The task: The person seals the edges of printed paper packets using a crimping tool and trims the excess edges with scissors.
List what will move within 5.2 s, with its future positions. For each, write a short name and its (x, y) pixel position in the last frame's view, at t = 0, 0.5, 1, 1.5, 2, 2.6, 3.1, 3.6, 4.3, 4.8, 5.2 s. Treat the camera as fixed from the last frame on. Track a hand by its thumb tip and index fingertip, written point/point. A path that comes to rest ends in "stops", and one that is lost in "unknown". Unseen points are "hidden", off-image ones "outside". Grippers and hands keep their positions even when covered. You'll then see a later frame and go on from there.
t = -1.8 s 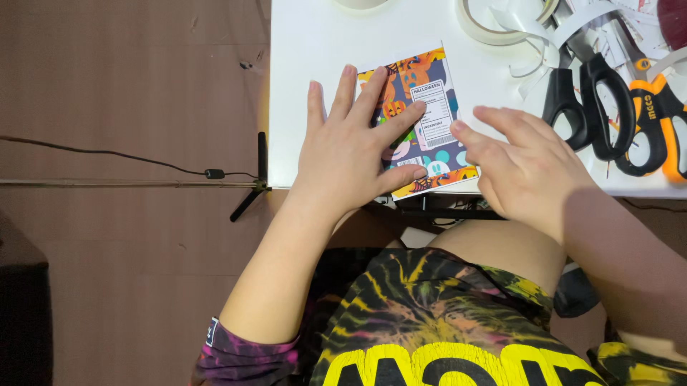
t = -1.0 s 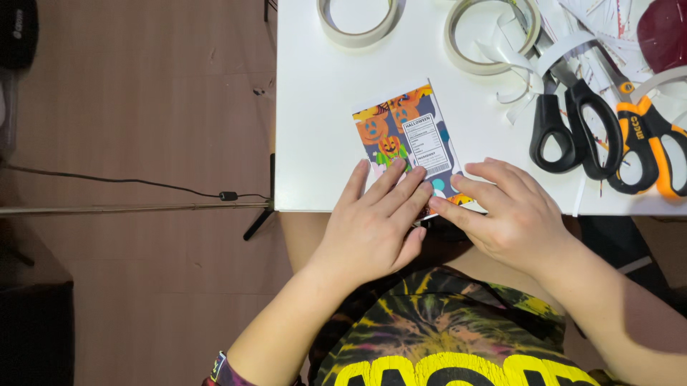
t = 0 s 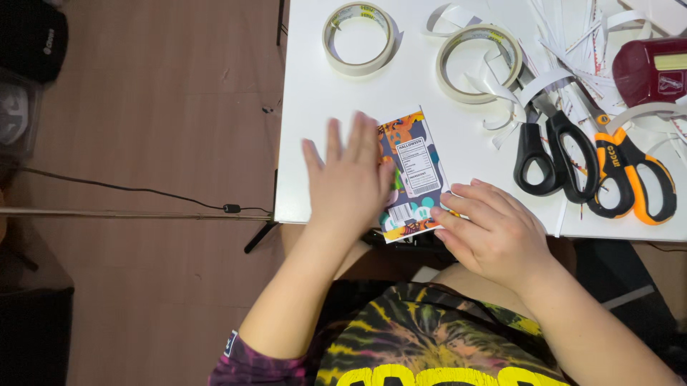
Halloween Trick or Treat paper packet: (406, 174) (404, 177) (442, 208) (411, 190) (417, 198) (395, 187) (388, 201) (365, 217) (304, 199) (284, 168) (336, 206)
maroon paper crimping tool: (655, 71) (655, 71) (655, 71) (655, 71) (655, 71) (655, 71) (630, 59) (602, 46) (410, 112) (406, 113) (401, 136)
left hand: (391, 162)/(371, 123) (369, 146)/(365, 142) (426, 254)/(404, 227) (408, 265)/(378, 179) (397, 268)/(378, 197) (350, 228)/(353, 199) (332, 219)/(346, 200) (309, 234)/(319, 209) (262, 224)/(264, 193) (251, 219)/(236, 190) (291, 212)/(301, 195)
right hand: (437, 231)/(433, 214) (432, 226)/(438, 190) (521, 195)/(508, 199) (416, 234)/(425, 207) (477, 199)/(491, 152) outside unknown

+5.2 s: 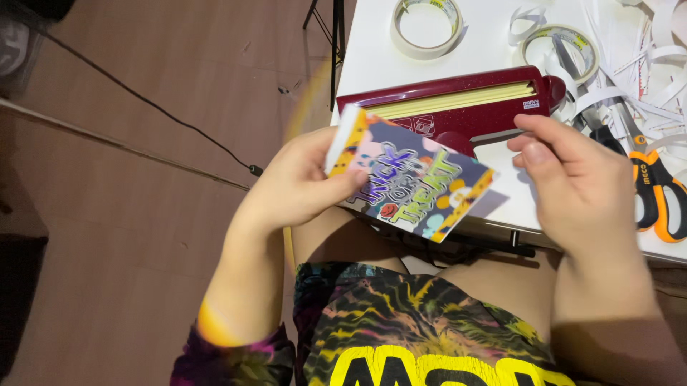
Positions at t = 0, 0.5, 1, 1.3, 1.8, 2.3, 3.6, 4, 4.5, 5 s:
Halloween Trick or Treat paper packet: (410, 175) (461, 123) (467, 40) (472, 21) (455, 35) (458, 40) (469, 36) (468, 45) (464, 91) (466, 88)
maroon paper crimping tool: (445, 109) (445, 109) (445, 109) (445, 109) (445, 109) (445, 109) (445, 109) (454, 110) (440, 138) (427, 153)
left hand: (367, 173)/(371, 161) (426, 83)/outside (428, 85)/(422, 53) (436, 67)/(414, 69) (421, 81)/(411, 79) (413, 82)/(420, 71) (420, 82)/(413, 82) (416, 90)/(412, 86) (407, 110)/(393, 110) (406, 120)/(395, 116)
right hand: (531, 143)/(520, 122) (500, 157)/(504, 132) (501, 107)/(529, 34) (502, 81)/(508, 46) (490, 81)/(500, 71) (491, 87)/(499, 78) (555, 115)/(562, 73) (559, 96)/(547, 96) (530, 178)/(537, 148) (500, 214)/(537, 160)

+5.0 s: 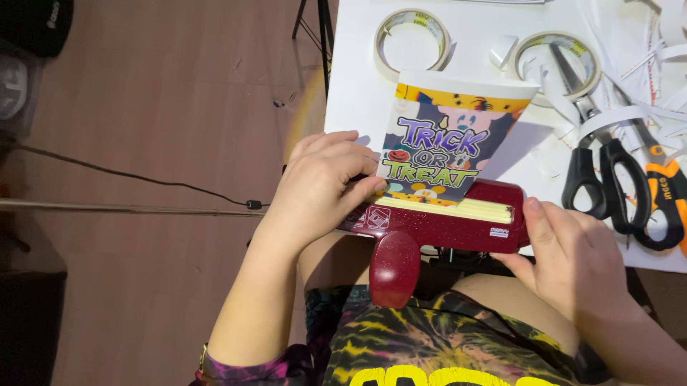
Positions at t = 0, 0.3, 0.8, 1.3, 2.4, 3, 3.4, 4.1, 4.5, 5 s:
Halloween Trick or Treat paper packet: (442, 145) (444, 151) (444, 160) (444, 133) (453, 153) (455, 148) (459, 141) (455, 151) (453, 139) (457, 142)
left hand: (381, 183)/(370, 180) (382, 183)/(371, 186) (380, 188)/(374, 186) (386, 173)/(376, 173) (387, 177)/(379, 177) (389, 175)/(379, 176) (384, 175)/(392, 164) (385, 174)/(374, 176) stops
right hand: (499, 253)/(532, 201) (506, 259)/(530, 222) (521, 268)/(525, 225) (536, 246)/(555, 206) (476, 196)/(484, 191) (476, 194)/(482, 190) (479, 194)/(481, 187) (478, 192)/(473, 179) (548, 221)/(554, 195) (543, 220)/(532, 236)

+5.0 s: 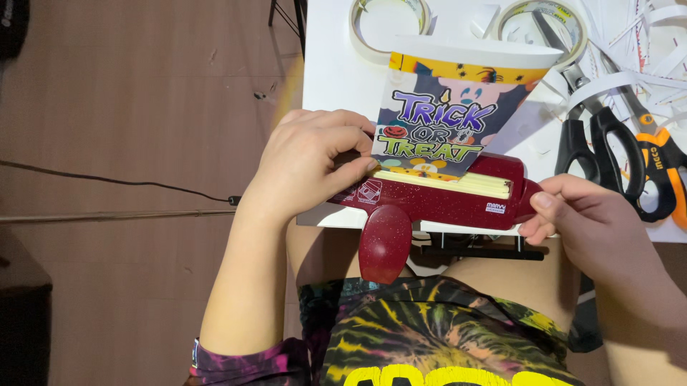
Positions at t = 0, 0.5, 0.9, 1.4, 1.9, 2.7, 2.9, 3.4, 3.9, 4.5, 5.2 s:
Halloween Trick or Treat paper packet: (444, 116) (432, 118) (426, 123) (419, 142) (418, 122) (419, 113) (423, 107) (424, 104) (421, 100) (437, 109) (436, 102)
left hand: (371, 157)/(361, 162) (384, 270)/(353, 140) (376, 226)/(343, 145) (379, 219)/(335, 142) (379, 216)/(337, 143) (379, 208)/(341, 135) (378, 211)/(340, 132) (371, 175)/(363, 145) (360, 144)/(356, 153) (363, 146)/(360, 150) (365, 143)/(361, 146)
right hand: (536, 194)/(525, 211) (534, 191)/(523, 205) (538, 187)/(521, 186) (529, 142)/(512, 172) (537, 139)/(534, 176) (527, 151)/(529, 168) (509, 161)/(510, 133) (465, 141)/(467, 130) (533, 185)/(518, 141) (531, 187)/(529, 147) (529, 182)/(531, 147)

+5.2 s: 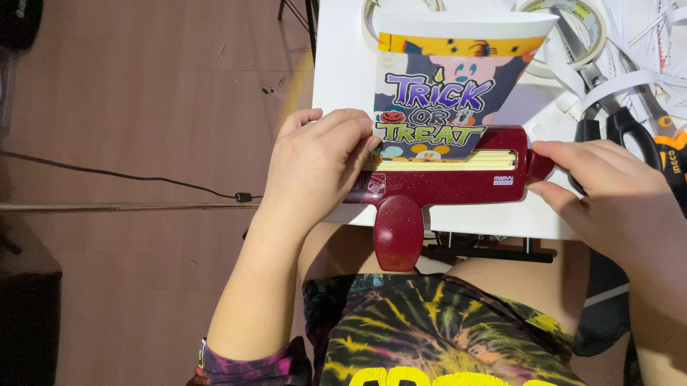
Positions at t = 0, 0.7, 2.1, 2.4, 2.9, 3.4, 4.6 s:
left hand: (370, 135)/(366, 138) (367, 140)/(364, 144) (374, 149)/(370, 151) (373, 147)/(370, 151) (378, 137)/(360, 113) (327, 151)/(329, 123) (328, 153)/(332, 123)
right hand: (536, 180)/(539, 144) (538, 183)/(538, 144) (544, 156)/(547, 137) (557, 187)/(554, 154) (534, 176)/(521, 171) (534, 181)/(514, 197) (536, 186)/(524, 188)

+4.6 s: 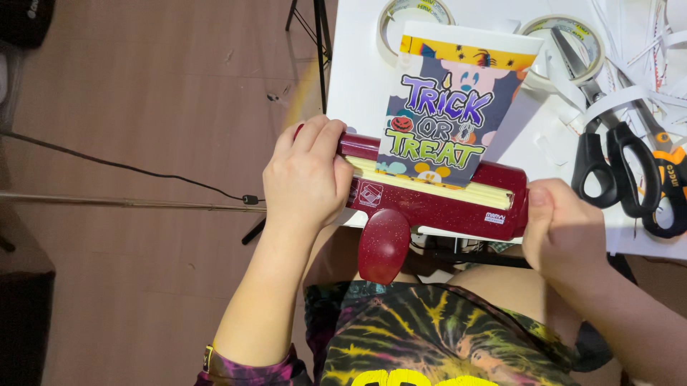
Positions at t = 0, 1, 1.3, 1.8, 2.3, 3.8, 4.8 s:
Halloween Trick or Treat paper packet: (448, 109) (447, 141) (445, 98) (477, 111) (506, 188) (488, 185) (506, 135)
maroon paper crimping tool: (403, 193) (396, 186) (402, 188) (419, 197) (380, 233) stops
left hand: (335, 157)/(339, 128) (326, 156)/(330, 125) (333, 161)/(336, 126) (403, 155)/(401, 162) (403, 189)/(429, 180) (426, 244)/(431, 211) (397, 209)/(388, 199)
right hand: (540, 195)/(528, 197) (539, 175)/(540, 180) (544, 180)/(543, 171) (560, 183)/(559, 165) (624, 218)/(683, 168) (508, 203)/(507, 175) (490, 215)/(511, 196)

